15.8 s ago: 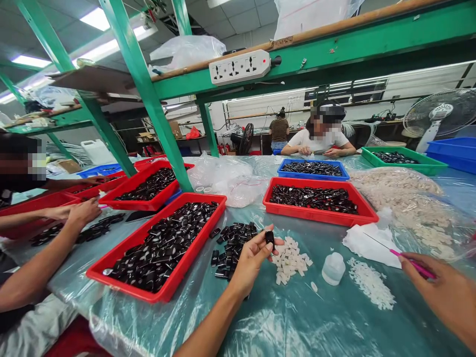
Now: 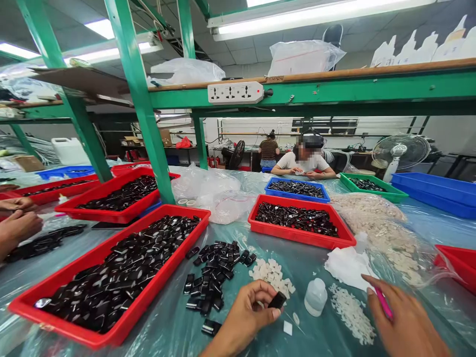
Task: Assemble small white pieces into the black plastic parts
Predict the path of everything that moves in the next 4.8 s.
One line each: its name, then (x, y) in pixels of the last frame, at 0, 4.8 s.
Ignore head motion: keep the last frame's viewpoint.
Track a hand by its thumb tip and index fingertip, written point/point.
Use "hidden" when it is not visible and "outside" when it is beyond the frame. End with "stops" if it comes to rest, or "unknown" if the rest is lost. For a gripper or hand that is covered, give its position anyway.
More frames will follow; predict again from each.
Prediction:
black plastic part: (277, 300) (294, 331)
left hand: (286, 313)/(277, 301) (305, 345)/(302, 353)

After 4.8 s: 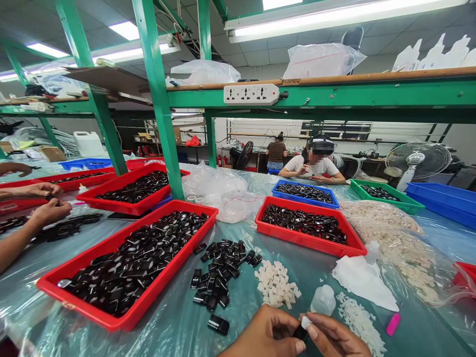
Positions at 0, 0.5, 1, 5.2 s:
black plastic part: (300, 333) (299, 326) (295, 323) (289, 313)
translucent glue bottle: (323, 301) (323, 301) (323, 303) (350, 318)
left hand: (313, 348)/(307, 356) (309, 341)/(307, 355) (308, 339)/(299, 329) (297, 325)/(296, 308)

